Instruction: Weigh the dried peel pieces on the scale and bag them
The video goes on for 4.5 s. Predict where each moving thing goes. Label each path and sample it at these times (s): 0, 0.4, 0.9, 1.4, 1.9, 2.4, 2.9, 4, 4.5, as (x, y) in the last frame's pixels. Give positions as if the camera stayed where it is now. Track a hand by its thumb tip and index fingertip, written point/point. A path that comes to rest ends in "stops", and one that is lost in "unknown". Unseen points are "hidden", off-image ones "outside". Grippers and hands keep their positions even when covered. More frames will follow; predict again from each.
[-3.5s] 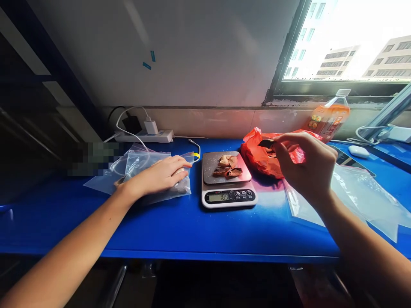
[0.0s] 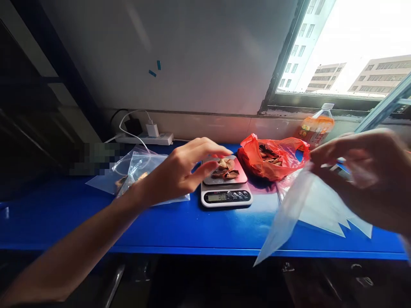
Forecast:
clear zip bag: (284, 212) (219, 282) (222, 292) (219, 271) (230, 207) (224, 234) (224, 235) (215, 240) (218, 207)
bunch of pale dried peel pieces: (225, 164) (225, 164) (225, 164) (225, 164) (222, 159) (220, 156) (225, 240) (215, 256) (217, 231)
bunch of dark dried peel pieces: (225, 175) (225, 175) (225, 175) (225, 175) (225, 175) (225, 175) (225, 175) (209, 222) (203, 229)
left hand: (217, 171)/(229, 162) (229, 252)/(239, 247) unknown
right hand: (312, 172)/(318, 167) (245, 241)/(254, 256) (228, 302)/(243, 304) (225, 247)/(226, 248) (231, 156)/(224, 153) (222, 153)/(222, 152) (225, 168)/(217, 169) (221, 185)/(209, 190) (234, 170)/(233, 164)

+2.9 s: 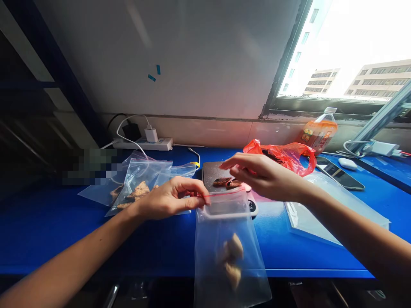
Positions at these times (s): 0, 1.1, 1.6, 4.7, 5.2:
clear zip bag: (229, 250) (220, 257) (223, 218) (147, 179) (147, 179)
bunch of pale dried peel pieces: (231, 259) (222, 280) (222, 247) hidden hidden
bunch of dark dried peel pieces: (227, 182) (213, 239) (207, 244) hidden hidden
left hand: (206, 204)/(204, 208) (208, 204)/(208, 209) (200, 179)/(202, 172) unknown
right hand: (229, 176)/(220, 176) (226, 196)/(212, 201) (238, 178)/(238, 171) (277, 160)/(270, 158) (271, 180)/(260, 174)

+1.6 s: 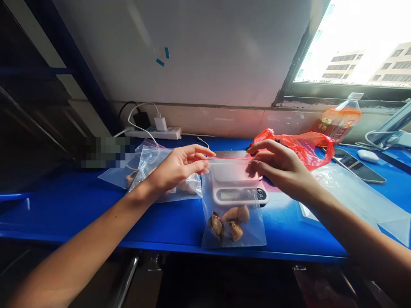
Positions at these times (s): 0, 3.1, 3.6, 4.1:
clear zip bag: (232, 203) (158, 164) stops
flat orange-brown peel piece: hidden hidden (271, 171) (236, 162)
right hand: (251, 164)/(250, 158) (289, 150)/(281, 148) (285, 167)/(274, 161) (312, 147)/(298, 140)

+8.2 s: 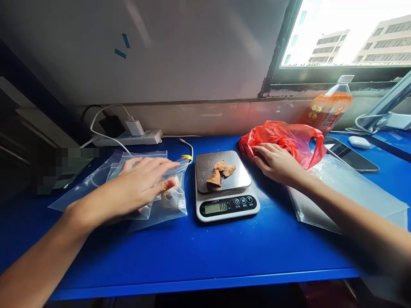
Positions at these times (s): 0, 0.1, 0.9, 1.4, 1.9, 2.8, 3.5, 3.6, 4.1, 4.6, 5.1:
red plastic bag of peel: (281, 145) (280, 144) (273, 149) (277, 144) (275, 145) (283, 143) stops
round pale peel piece: hidden hidden hidden hidden hidden (286, 142) (300, 138) (276, 145) (226, 158) (230, 157) (230, 157)
left hand: (174, 176)/(180, 164) (177, 171)/(182, 160) (179, 176)/(185, 166) (178, 176)/(184, 167) (177, 177)/(184, 168) (178, 177)/(184, 167) (177, 181)/(183, 170) stops
right hand: (254, 158)/(251, 154) (253, 158)/(250, 154) (281, 135)/(279, 126) (282, 143)/(276, 146) (265, 141)/(267, 144) (286, 146)/(282, 147) (297, 146)/(294, 145) (273, 151)/(269, 154) (232, 153)/(230, 149) unknown

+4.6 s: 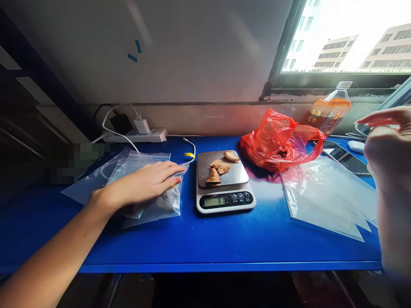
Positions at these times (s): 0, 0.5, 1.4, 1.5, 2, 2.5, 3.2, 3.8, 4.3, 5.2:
red plastic bag of peel: (279, 144) (279, 144) (279, 144) (279, 144) (279, 144) (277, 144) (271, 143) (275, 146) stops
dark reddish peel piece: hidden hidden hidden hidden hidden hidden hidden hidden (238, 144) (228, 159)
left hand: (182, 178)/(187, 168) (181, 178)/(187, 169) (180, 179)/(186, 170) (180, 179)/(186, 170) (180, 156)/(183, 148) (271, 145)/(271, 143) (245, 144)/(246, 143) (211, 154)/(217, 147) (159, 177)/(164, 169) (177, 166)/(181, 163)

